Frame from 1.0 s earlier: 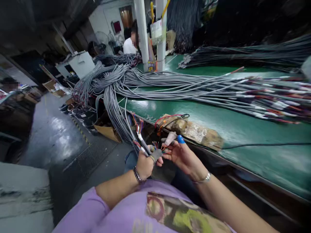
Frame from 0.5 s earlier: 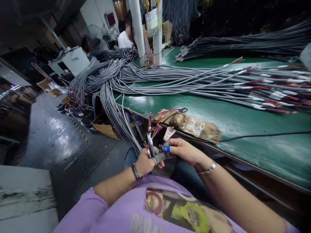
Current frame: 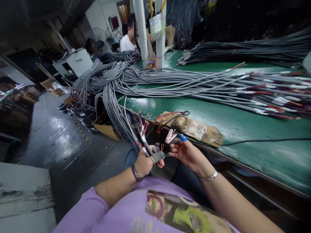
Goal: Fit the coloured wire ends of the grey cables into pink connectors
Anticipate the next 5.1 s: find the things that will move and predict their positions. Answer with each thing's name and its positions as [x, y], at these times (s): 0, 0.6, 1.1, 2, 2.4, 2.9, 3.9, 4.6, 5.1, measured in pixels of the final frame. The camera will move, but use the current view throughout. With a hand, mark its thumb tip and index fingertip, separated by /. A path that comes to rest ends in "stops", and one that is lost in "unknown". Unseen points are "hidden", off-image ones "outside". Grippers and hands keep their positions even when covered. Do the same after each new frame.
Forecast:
left hand: [164, 152]/[161, 159] [168, 147]/[164, 153] [168, 148]/[163, 153] [162, 142]/[160, 148] [162, 142]/[160, 148] [163, 144]/[161, 151] [165, 150]/[161, 157] [161, 147]/[159, 153] [166, 143]/[162, 150]
right hand: [177, 135]/[172, 142] [176, 132]/[167, 139] [178, 130]/[169, 137] [174, 132]/[170, 138] [174, 132]/[169, 135] [177, 132]/[168, 138] [167, 152]/[168, 154] [170, 143]/[168, 149] [175, 131]/[169, 136]

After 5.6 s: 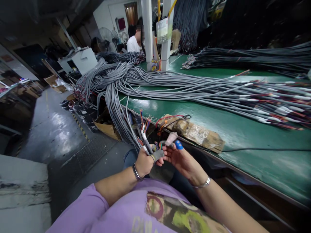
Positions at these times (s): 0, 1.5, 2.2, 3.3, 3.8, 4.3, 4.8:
bunch of grey cables with coloured wire ends: [148, 145] [147, 142] [148, 144] [158, 160] [111, 150] [154, 163] [153, 152]
left hand: [164, 150]/[161, 155] [164, 145]/[161, 152] [163, 148]/[160, 153] [163, 176]/[165, 168] [122, 149]/[127, 155] [168, 187]/[166, 183] [166, 164]/[159, 164]
right hand: [175, 142]/[165, 147] [175, 133]/[170, 141] [184, 136]/[173, 140] [160, 166]/[161, 165] [162, 174]/[159, 168] unknown

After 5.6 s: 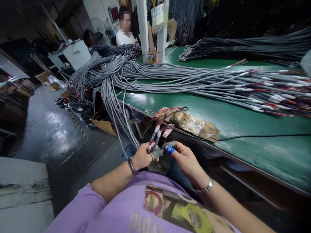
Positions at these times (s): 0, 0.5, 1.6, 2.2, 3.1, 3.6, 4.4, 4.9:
bunch of grey cables with coloured wire ends: [153, 144] [150, 143] [148, 147] [147, 144] [146, 142] [146, 140] [150, 136] [150, 135]
left hand: [166, 154]/[159, 157] [160, 147]/[158, 156] [165, 156]/[157, 156] [162, 148]/[159, 157] [159, 144]/[158, 154] [161, 145]/[156, 152] [165, 143]/[160, 147] [165, 143]/[159, 146]
right hand: [166, 147]/[166, 150] [166, 146]/[166, 150] [157, 150]/[162, 154] [161, 148]/[163, 152] [163, 148]/[166, 153] [177, 132]/[169, 139] [174, 125]/[165, 128] [174, 124]/[168, 129]

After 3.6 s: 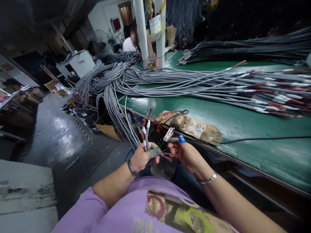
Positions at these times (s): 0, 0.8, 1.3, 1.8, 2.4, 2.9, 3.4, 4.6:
bunch of grey cables with coloured wire ends: [147, 144] [151, 140] [151, 139] [148, 143] [149, 140] [151, 141] [148, 144] [148, 141]
left hand: [162, 149]/[158, 156] [166, 147]/[161, 151] [166, 146]/[161, 150] [164, 150]/[159, 156] [165, 145]/[161, 152] [167, 145]/[162, 153] [165, 147]/[160, 155] [164, 143]/[160, 150]
right hand: [178, 136]/[170, 143] [175, 129]/[166, 132] [174, 128]/[168, 132] [173, 130]/[166, 134] [171, 133]/[167, 138] [175, 128]/[167, 133] [177, 129]/[168, 134] [174, 129]/[167, 133]

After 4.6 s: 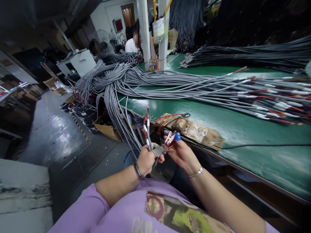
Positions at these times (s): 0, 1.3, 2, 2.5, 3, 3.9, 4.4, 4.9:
bunch of grey cables with coloured wire ends: [149, 143] [146, 145] [147, 142] [148, 145] [151, 150] [151, 149] [154, 152] [150, 150]
left hand: [165, 146]/[161, 153] [164, 151]/[160, 156] [165, 145]/[160, 151] [165, 148]/[160, 155] [166, 155]/[162, 164] [167, 156]/[161, 162] [170, 162]/[164, 169] [165, 155]/[162, 163]
right hand: [175, 132]/[168, 136] [179, 137]/[170, 144] [177, 132]/[166, 137] [179, 136]/[168, 142] [162, 152]/[163, 153] [170, 147]/[166, 150] [163, 154]/[164, 157] [165, 155]/[165, 156]

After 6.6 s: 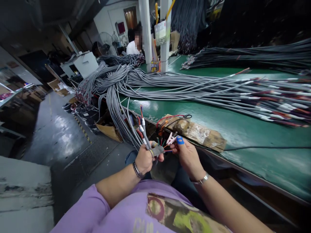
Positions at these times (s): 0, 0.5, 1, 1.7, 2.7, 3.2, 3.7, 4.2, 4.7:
bunch of grey cables with coloured wire ends: [146, 142] [151, 142] [147, 145] [150, 143] [149, 142] [151, 143] [151, 148] [154, 148] [152, 150]
left hand: [165, 147]/[160, 152] [168, 148]/[162, 154] [165, 151]/[162, 157] [166, 146]/[162, 153] [167, 146]/[163, 153] [168, 146]/[163, 153] [167, 154]/[163, 161] [170, 158]/[164, 164] [169, 157]/[166, 165]
right hand: [176, 136]/[170, 142] [178, 132]/[170, 139] [176, 134]/[171, 139] [177, 134]/[171, 136] [177, 134]/[173, 141] [178, 131]/[172, 136] [173, 145]/[169, 152] [171, 149]/[170, 154] [166, 155]/[168, 159]

